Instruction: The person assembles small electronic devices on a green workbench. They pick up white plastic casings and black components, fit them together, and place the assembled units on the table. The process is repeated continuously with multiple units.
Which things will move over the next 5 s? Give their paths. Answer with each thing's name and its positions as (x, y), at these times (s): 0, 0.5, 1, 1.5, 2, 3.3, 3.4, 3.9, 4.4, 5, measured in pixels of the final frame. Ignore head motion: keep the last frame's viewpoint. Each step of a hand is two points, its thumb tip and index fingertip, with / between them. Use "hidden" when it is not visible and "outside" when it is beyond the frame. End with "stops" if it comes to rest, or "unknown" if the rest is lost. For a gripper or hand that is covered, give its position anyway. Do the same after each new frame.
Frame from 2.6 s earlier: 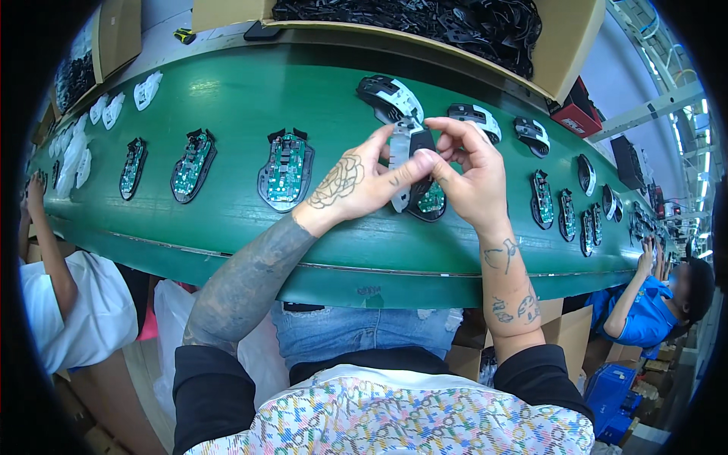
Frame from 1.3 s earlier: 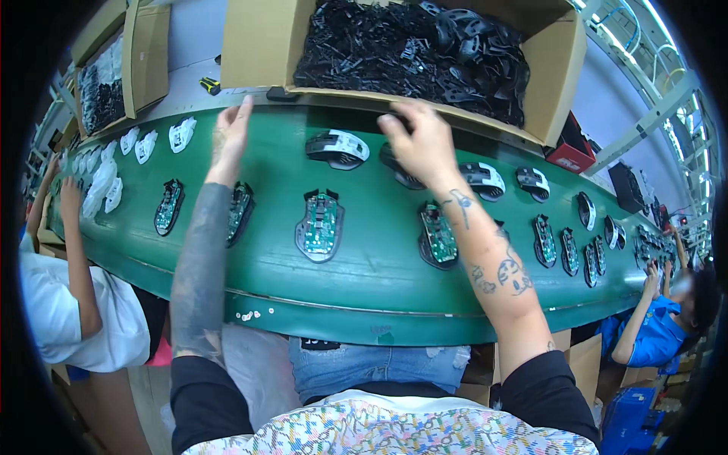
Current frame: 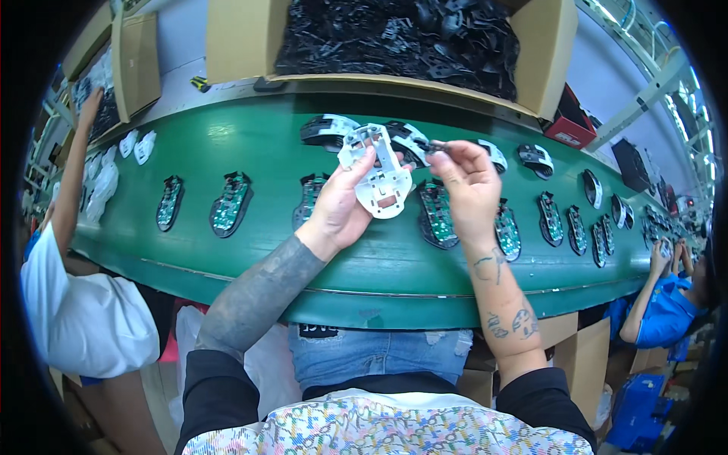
white mouse top shell: (375, 171) (374, 184) (372, 168) (371, 161) (347, 153) (353, 169) (349, 162) (288, 135) (234, 136) (284, 137)
black mouse side panel: hidden hidden hidden (466, 66) (451, 65) (360, 173) (355, 166) (278, 142) hidden hidden
small black button piece: (438, 147) (399, 179) (384, 163) (365, 153) (347, 144) hidden hidden hidden hidden hidden
left hand: (367, 148)/(387, 142) (385, 181)/(375, 157) (385, 180)/(363, 148) (367, 165)/(367, 140) (346, 152)/(343, 140) (369, 180)/(358, 151) (367, 173)/(354, 146) (256, 107)/(297, 102) (220, 123)/(209, 127) (290, 107)/(265, 97)
right hand: (438, 158)/(446, 144) (412, 193)/(400, 178) (397, 204)/(397, 178) (470, 71)/(464, 61) (453, 80)/(457, 72) (386, 188)/(384, 168) (382, 183)/(377, 167) (376, 198)/(380, 173) (373, 212)/(374, 199) (378, 206)/(380, 197)

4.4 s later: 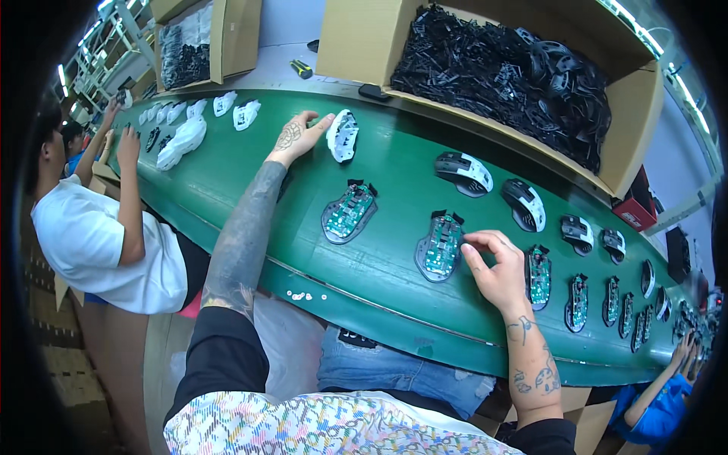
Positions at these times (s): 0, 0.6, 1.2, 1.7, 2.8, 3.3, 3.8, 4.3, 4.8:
white mouse top shell: (342, 134) (399, 153) stops
white mouse top shell: (246, 114) (246, 114) (271, 105) (407, 179) (452, 212) (449, 204) (436, 191) (428, 191) (431, 201)
small black button piece: hidden hidden hidden hidden (470, 224) (451, 206) (449, 194) (448, 188) (450, 199)
left hand: (331, 117)/(314, 116) (404, 125)/(379, 106) (278, 107)/(262, 97) (374, 148)/(400, 146) (432, 194)/(455, 189) (449, 218)/(441, 173) (447, 206)/(441, 167) (439, 191)/(441, 175) (443, 202)/(441, 185)
right hand: (467, 249)/(470, 238) (472, 245)/(475, 238) (517, 119)/(516, 104) (533, 133)/(536, 132) (467, 238)/(463, 219) (451, 241)/(469, 214) (529, 115)/(527, 104) (553, 106)/(556, 97) (528, 112)/(527, 103)

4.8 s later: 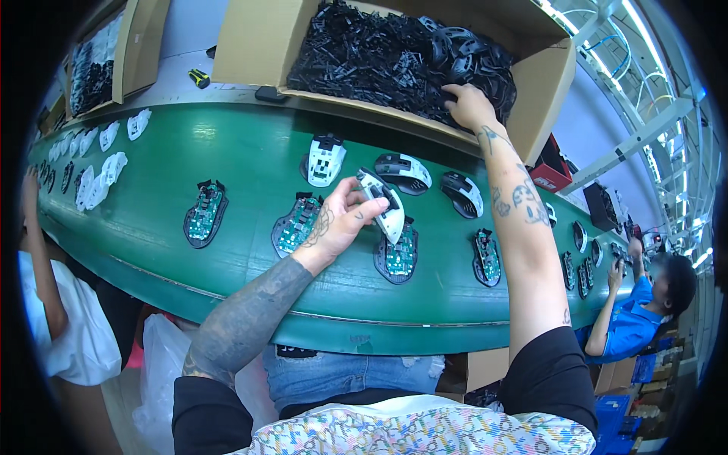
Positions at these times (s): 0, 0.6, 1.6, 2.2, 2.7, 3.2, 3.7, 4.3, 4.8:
white mouse top shell: (382, 205) (377, 202) (367, 229) (357, 197) (347, 200) (343, 201) (312, 174) (247, 149) (257, 155)
black mouse side panel: (450, 97) (444, 150) (398, 237) (391, 194) (366, 201) (350, 207) (305, 181) hidden hidden
left hand: (381, 202)/(371, 183) (372, 192)/(371, 186) (375, 213)/(380, 205) (352, 185)/(352, 178) (361, 198)/(344, 173) (355, 211)/(344, 180) (286, 138)/(309, 146) (257, 169)/(246, 131) (254, 174)/(249, 133)
right hand: (448, 102)/(446, 93) (454, 154)/(445, 142) (393, 242)/(405, 232) (394, 219)/(389, 214) (376, 227)/(379, 219) (364, 232)/(363, 203) (322, 208)/(335, 179) (424, 72)/(431, 65) (439, 36)/(451, 27)

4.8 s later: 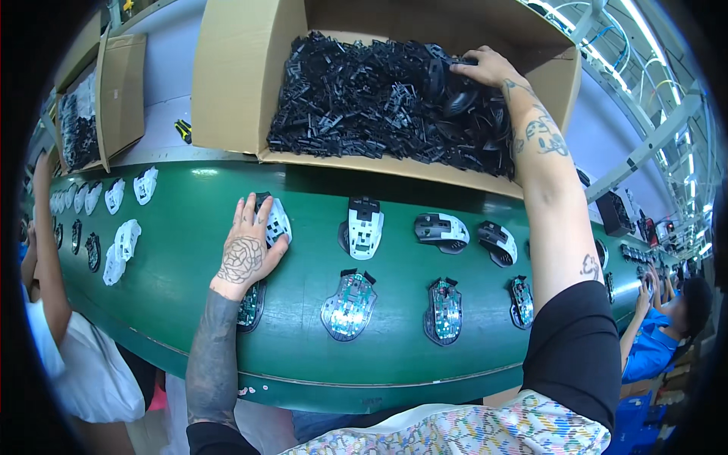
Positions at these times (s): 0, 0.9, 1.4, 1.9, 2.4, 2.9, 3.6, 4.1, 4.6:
white mouse top shell: (144, 184) (144, 184) (144, 184) (144, 184) (152, 177) (175, 203) (346, 302) (335, 305) (332, 312)
small black button piece: hidden hidden hidden hidden (369, 106) (389, 274) (377, 283) (384, 282) (366, 307)
left hand: (279, 240)/(268, 197) (289, 243)/(278, 204) (289, 249)/(279, 210) (294, 246)/(282, 211) (175, 178)/(154, 163) (169, 209)/(175, 189) (354, 295)/(348, 258) (341, 286)/(360, 272) (331, 289)/(356, 286)
right hand: (454, 70)/(464, 56) (481, 110)/(487, 87) (462, 125)/(467, 107) (328, 144)/(334, 112) (370, 119)/(375, 102) (391, 274)/(386, 268) (378, 293)/(374, 291) (392, 290)/(395, 277) (366, 318)/(370, 303)

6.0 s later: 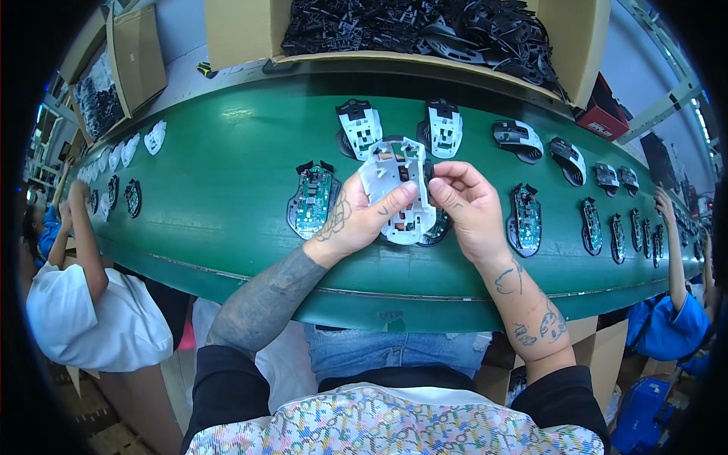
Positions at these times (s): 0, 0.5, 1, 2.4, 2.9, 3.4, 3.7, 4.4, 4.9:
white mouse top shell: (398, 189) (414, 179) (406, 180) (366, 164) (382, 173) (379, 181) (398, 179) (368, 158) (366, 165)
black mouse side panel: hidden hidden hidden (444, 175) (436, 182) (408, 179) (394, 185) (377, 162) (373, 174)
small black button piece: (428, 173) (415, 176) hidden (381, 160) (403, 164) hidden hidden hidden hidden
left hand: (410, 187)/(413, 168) (404, 195)/(391, 153) (401, 207)/(393, 150) (380, 176)/(374, 136) (390, 168)/(387, 145) (405, 191)/(391, 152) (384, 174)/(385, 160) (365, 160)/(369, 144) (387, 187)/(371, 149)
right hand: (435, 185)/(431, 171) (419, 188)/(417, 155) (401, 208)/(413, 162) (462, 186)/(457, 176) (437, 188)/(438, 157) (413, 192)/(419, 165) (405, 181)/(413, 171) (407, 181)/(414, 167) (400, 198)/(402, 163)

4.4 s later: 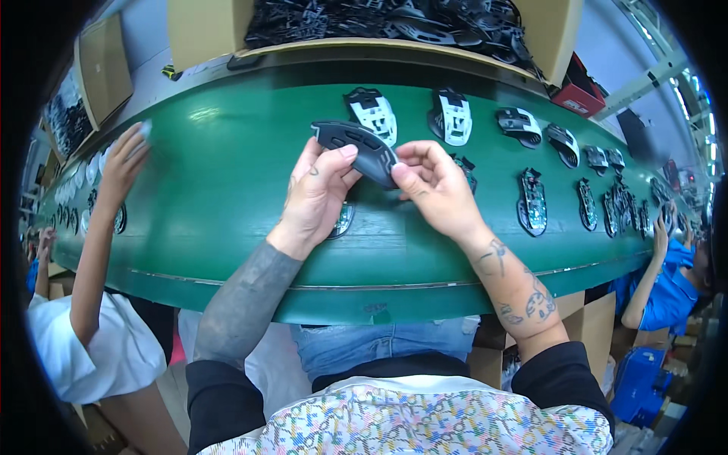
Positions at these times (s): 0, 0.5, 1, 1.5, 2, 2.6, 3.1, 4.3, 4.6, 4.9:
white mouse top shell: (355, 150) (356, 157) (345, 154) (342, 153) (304, 134) (264, 118) stops
white mouse top shell: hidden (170, 138) (170, 138) (170, 138) (170, 138) (179, 126) (233, 133) (287, 154) (293, 146) (287, 143)
black mouse side panel: (359, 152) (355, 166) (347, 159) (347, 156) (304, 142) hidden hidden hidden hidden hidden
small black button piece: hidden hidden hidden hidden hidden hidden (346, 34) (330, 140) (316, 148) (309, 140)
left hand: (348, 151)/(349, 134) (373, 178)/(351, 139) (350, 150)/(347, 138) (306, 129)/(337, 135) (253, 112)/(301, 107) (195, 127)/(169, 119) (233, 117)/(266, 106) (327, 163)/(317, 132) (322, 165)/(304, 124) (314, 157)/(302, 124)
right hand: (393, 170)/(397, 155) (388, 189)/(384, 151) (380, 174)/(377, 152) (377, 168)/(373, 147) (343, 161)/(346, 124) (344, 37)/(351, 33) (345, 41)/(354, 31) (342, 176)/(334, 151) (331, 184)/(330, 152) (325, 186)/(320, 151)

